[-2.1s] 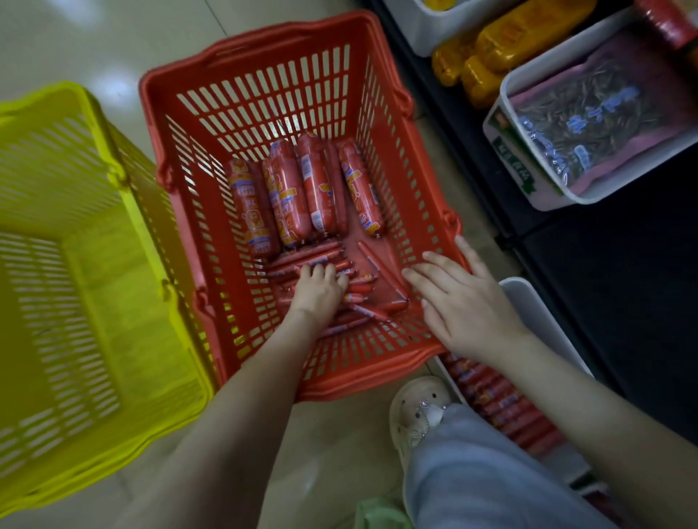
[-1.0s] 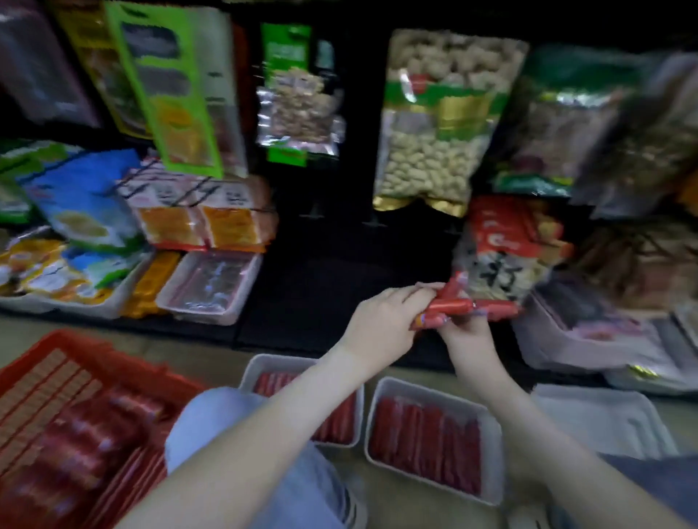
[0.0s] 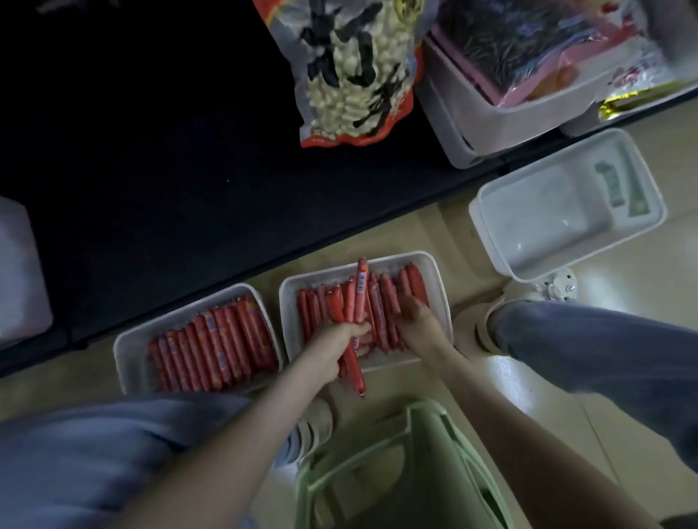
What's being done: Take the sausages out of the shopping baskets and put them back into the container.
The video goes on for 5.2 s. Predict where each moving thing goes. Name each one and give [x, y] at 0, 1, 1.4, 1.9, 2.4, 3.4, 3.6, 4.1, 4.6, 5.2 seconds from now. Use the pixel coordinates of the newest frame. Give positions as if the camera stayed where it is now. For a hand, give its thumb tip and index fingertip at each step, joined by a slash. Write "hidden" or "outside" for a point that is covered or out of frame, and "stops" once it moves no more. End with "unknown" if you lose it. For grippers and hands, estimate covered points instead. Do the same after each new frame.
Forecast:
bunch of thin red sausages: [351, 325] [348, 325] [358, 307] [345, 311] hidden hidden hidden hidden hidden hidden
bunch of thin red sausages: hidden hidden hidden hidden hidden [129, 474] [128, 471] [128, 477] [102, 485] outside
left hand: [371, 332]/[371, 321] [364, 314]/[366, 310] [369, 341]/[366, 305] [340, 322]/[331, 289] [62, 359]/[51, 334] [142, 484]/[135, 455] [146, 472]/[149, 471] [143, 500]/[95, 485] [95, 513]/[85, 503] outside
right hand: [392, 313]/[395, 289] [362, 328]/[363, 297] [380, 334]/[372, 291] [357, 327]/[358, 278] [123, 350]/[93, 317] [30, 501]/[27, 481] [32, 500]/[24, 483] [34, 499]/[27, 482] [37, 500]/[22, 488] outside

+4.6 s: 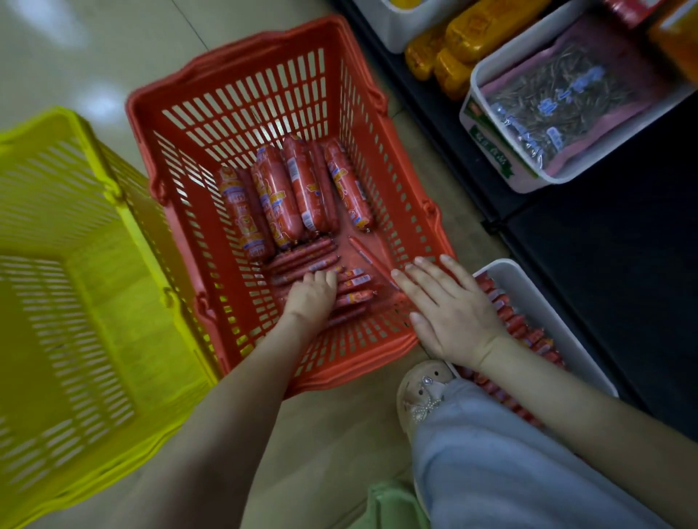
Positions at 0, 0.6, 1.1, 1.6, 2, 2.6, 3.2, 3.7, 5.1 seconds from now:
bunch of thin red sausages: [347, 287] hidden hidden outside outside outside [596, 517] outside hidden

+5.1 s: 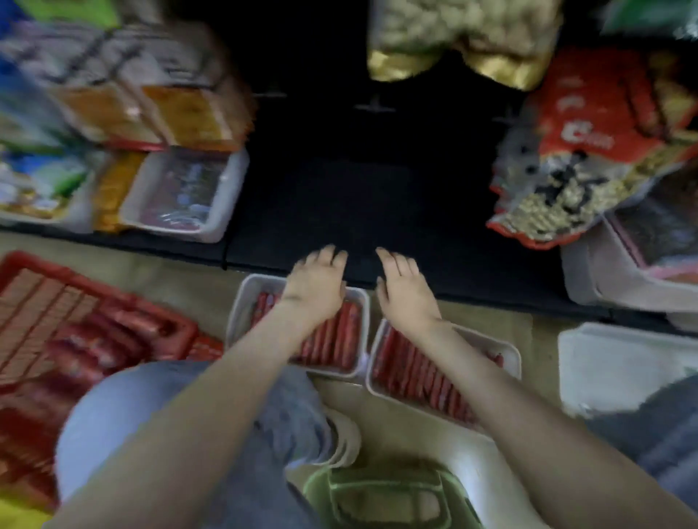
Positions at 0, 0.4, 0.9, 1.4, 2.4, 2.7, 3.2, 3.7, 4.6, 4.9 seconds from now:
bunch of thin red sausages: hidden [156, 378] [156, 378] [185, 375] [177, 223] [471, 289] [470, 359] [443, 359] [431, 353] [425, 354]
left hand: [346, 275]/[344, 240] [21, 362]/[20, 350] [150, 390]/[123, 376] [181, 381]/[162, 372] [189, 202]/[184, 187] [515, 299]/[524, 304] [509, 364]/[509, 361] [482, 360]/[473, 365] [462, 356]/[457, 353] [458, 359]/[452, 353]
right hand: [382, 282]/[383, 251] [147, 305]/[135, 280] [151, 329]/[134, 309] [159, 330]/[136, 307] [94, 274]/[157, 175] [476, 326]/[471, 289] [499, 377]/[495, 359] [481, 387]/[488, 377] [476, 390]/[498, 372] [470, 404]/[472, 366]

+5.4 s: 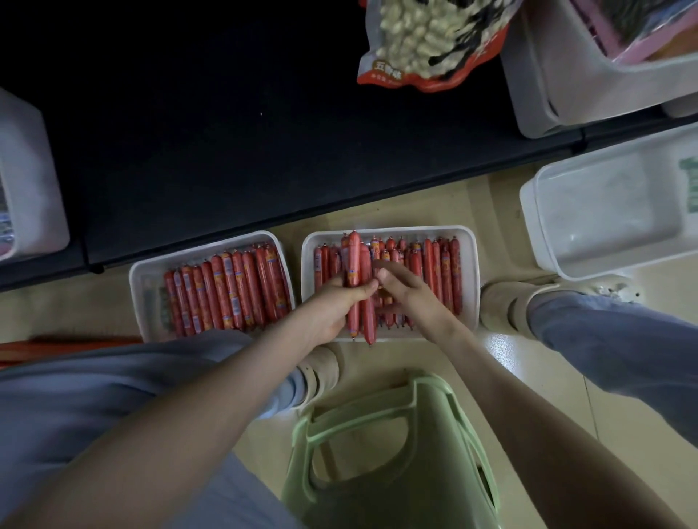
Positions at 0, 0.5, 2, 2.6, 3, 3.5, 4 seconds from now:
bunch of thin red sausages: [361, 286] [364, 289] [380, 272] hidden hidden hidden hidden
bunch of thin red sausages: [102, 426] [102, 426] [102, 426] [102, 426] [102, 426] [102, 426] [128, 402]
left hand: [380, 285]/[374, 275] [385, 295]/[394, 281] [387, 319]/[387, 271] [275, 251]/[259, 214] outside [113, 430]/[89, 416] [120, 413]/[126, 403]
right hand: [373, 273]/[371, 263] [422, 278]/[415, 267] [421, 291]/[434, 252] [286, 243]/[279, 199] outside [61, 400]/[12, 416] [125, 371]/[112, 385]

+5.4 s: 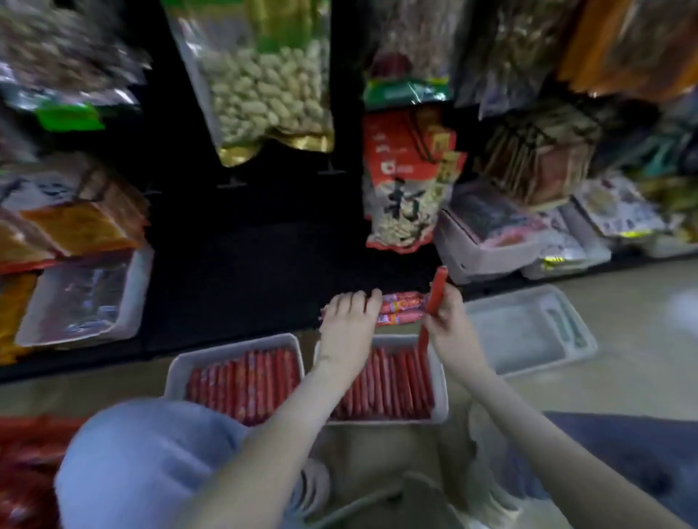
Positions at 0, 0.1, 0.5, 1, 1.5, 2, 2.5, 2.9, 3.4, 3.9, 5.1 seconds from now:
bunch of thin red sausages: [387, 309] [384, 332] [369, 376] [361, 373] [366, 367] hidden hidden hidden hidden hidden hidden
thin red sausage: [432, 308] [437, 339] [425, 363] [400, 370] [403, 367] hidden hidden hidden hidden hidden hidden
thick red sausage: outside outside outside outside outside outside outside outside outside outside [463, 249]
thick red sausage: outside outside outside outside outside outside outside outside outside outside [506, 271]
left hand: [360, 321]/[367, 303] [361, 337]/[373, 324] [382, 391]/[375, 379] [370, 386]/[357, 377] [370, 390]/[369, 357] [350, 324]/[341, 302] outside outside outside [12, 517]/outside [465, 323]/[453, 232]
right hand: [425, 318]/[426, 287] [427, 340]/[435, 322] [420, 361]/[418, 360] [409, 398]/[399, 370] [406, 392]/[406, 363] [360, 319]/[353, 299] [89, 360]/[67, 337] outside [21, 520]/outside [14, 493]/outside [464, 310]/[487, 253]

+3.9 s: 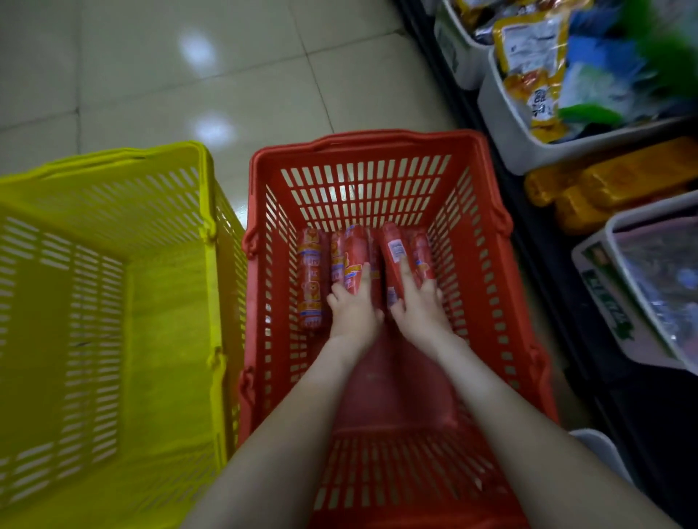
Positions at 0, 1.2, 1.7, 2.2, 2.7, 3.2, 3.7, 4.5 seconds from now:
thick red sausage: [357, 265] hidden hidden outside outside outside outside hidden
thick red sausage: [397, 265] hidden outside outside outside outside outside hidden

